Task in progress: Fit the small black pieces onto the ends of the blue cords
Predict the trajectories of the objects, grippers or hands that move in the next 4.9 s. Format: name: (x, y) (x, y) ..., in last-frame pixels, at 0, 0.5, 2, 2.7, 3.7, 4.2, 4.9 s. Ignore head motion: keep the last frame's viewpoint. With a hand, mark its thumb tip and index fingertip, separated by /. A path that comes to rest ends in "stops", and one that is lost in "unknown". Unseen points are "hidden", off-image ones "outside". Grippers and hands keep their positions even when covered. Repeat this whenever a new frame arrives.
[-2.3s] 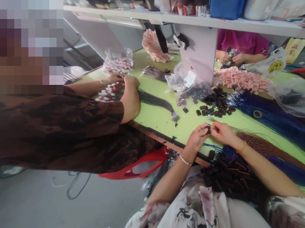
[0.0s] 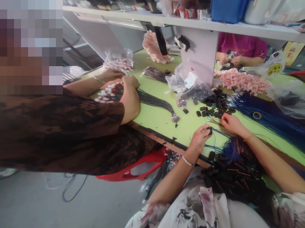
small black piece: (199, 114) (199, 114) (199, 114) (199, 114) (199, 126) (201, 128) (203, 130)
thin blue cord: hidden hidden hidden hidden (207, 126) (209, 129) (210, 132)
left hand: (211, 130)/(209, 128) (211, 131)/(209, 127) (215, 132)/(213, 128) (213, 129)/(216, 124) (199, 126)/(200, 121) (200, 128)/(202, 123) (203, 130)/(204, 126)
right hand: (223, 121)/(222, 122) (216, 124)/(216, 125) (219, 124)/(219, 126) unknown

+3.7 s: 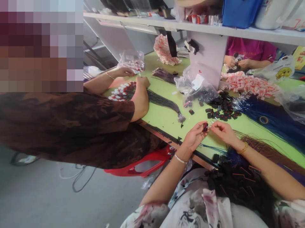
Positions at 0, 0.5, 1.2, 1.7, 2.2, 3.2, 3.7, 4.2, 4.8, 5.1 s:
small black piece: (205, 127) (207, 130) (209, 132) (208, 134) (206, 132) (210, 130) stops
thin blue cord: (213, 129) (215, 132) (216, 134) (215, 135) (215, 133) (218, 137) hidden hidden (220, 138) (221, 137)
left hand: (205, 127)/(206, 123) (206, 130)/(208, 125) (209, 131)/(209, 127) (209, 133)/(208, 130) (207, 131)/(207, 128) (211, 130)/(210, 126) (211, 130)/(211, 126) stops
right hand: (212, 128)/(212, 132) (214, 134)/(216, 136) (213, 136)/(216, 139) (213, 134)/(215, 138) (219, 130)/(220, 131) (216, 129)/(217, 131) (217, 133)/(218, 134) (216, 134)/(217, 135) (221, 125)/(221, 127) (227, 125)/(226, 126)

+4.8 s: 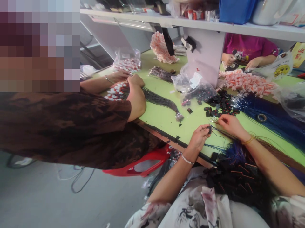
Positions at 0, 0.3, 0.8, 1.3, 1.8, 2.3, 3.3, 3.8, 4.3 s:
small black piece: (189, 111) (189, 111) (189, 111) (189, 111) (189, 111) (189, 111) (189, 111) (191, 113) (205, 126)
left hand: (210, 129)/(209, 126) (210, 129)/(209, 126) (210, 129)/(209, 126) (211, 129)/(209, 125) (211, 129)/(210, 125) (213, 130)/(212, 126) (224, 144)/(228, 138) (192, 117)/(194, 117) (205, 125)/(205, 123)
right hand: (219, 124)/(219, 126) (225, 123)/(224, 124) (226, 122)/(225, 122) (217, 126)/(219, 128) (217, 129)/(219, 131) (216, 130)/(217, 132) unknown

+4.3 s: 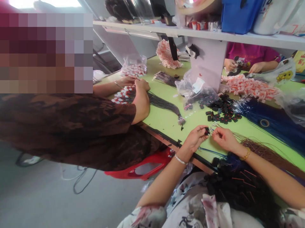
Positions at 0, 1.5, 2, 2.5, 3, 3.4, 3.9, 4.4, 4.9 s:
small black piece: (207, 131) (209, 137) (206, 139) (206, 138) (210, 134) (210, 134) (210, 135) stops
thin blue cord: (214, 133) (215, 137) (215, 142) (215, 142) (218, 141) hidden hidden hidden (221, 142)
left hand: (207, 129)/(207, 128) (211, 134)/(209, 133) (207, 137)/(207, 135) (209, 138)/(208, 134) (211, 134)/(211, 131) (211, 134)/(212, 130) (211, 134)/(211, 131) (213, 135)/(212, 132) (214, 135)/(213, 133)
right hand: (214, 136)/(215, 139) (212, 139)/(216, 142) (218, 134)/(218, 135) (219, 132)/(219, 132) (216, 131)/(218, 132) (217, 136)/(218, 138) (217, 137)/(218, 138) (217, 137)/(218, 140) (224, 128)/(225, 129)

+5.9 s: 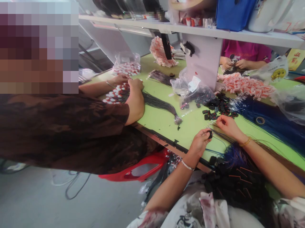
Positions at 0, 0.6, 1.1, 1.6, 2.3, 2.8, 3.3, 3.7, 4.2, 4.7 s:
small black piece: (207, 117) (207, 117) (207, 117) (207, 117) (207, 117) (206, 117) (201, 127) (201, 134) (203, 135) (204, 135)
thin blue cord: hidden hidden hidden hidden (201, 148) (208, 139) (210, 132) (211, 135) stops
left hand: (211, 133)/(210, 131) (211, 133)/(210, 130) (211, 133)/(211, 131) (213, 134)/(212, 132) (261, 197)/(262, 175) (207, 119)/(210, 117) (200, 125)/(201, 124) (202, 132)/(204, 129) (203, 132)/(204, 131) (206, 133)/(204, 134)
right hand: (218, 123)/(218, 125) (216, 134)/(218, 135) (216, 134)/(216, 136) (216, 136)/(217, 138) (206, 150)/(206, 150) (208, 143)/(207, 144) (209, 135)/(209, 137) (210, 137)/(210, 139) stops

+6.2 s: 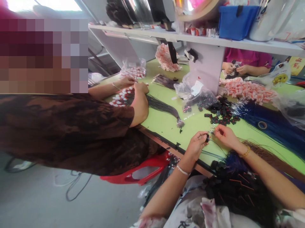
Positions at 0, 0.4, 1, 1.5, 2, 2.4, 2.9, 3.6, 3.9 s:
right hand: (215, 133)/(216, 135) (214, 138)/(216, 140) (214, 137)/(217, 142) (212, 137)/(215, 141) (212, 139)/(215, 142) (224, 129)/(224, 131) (227, 130)/(225, 131) (225, 126)/(225, 129) (218, 130)/(218, 132)

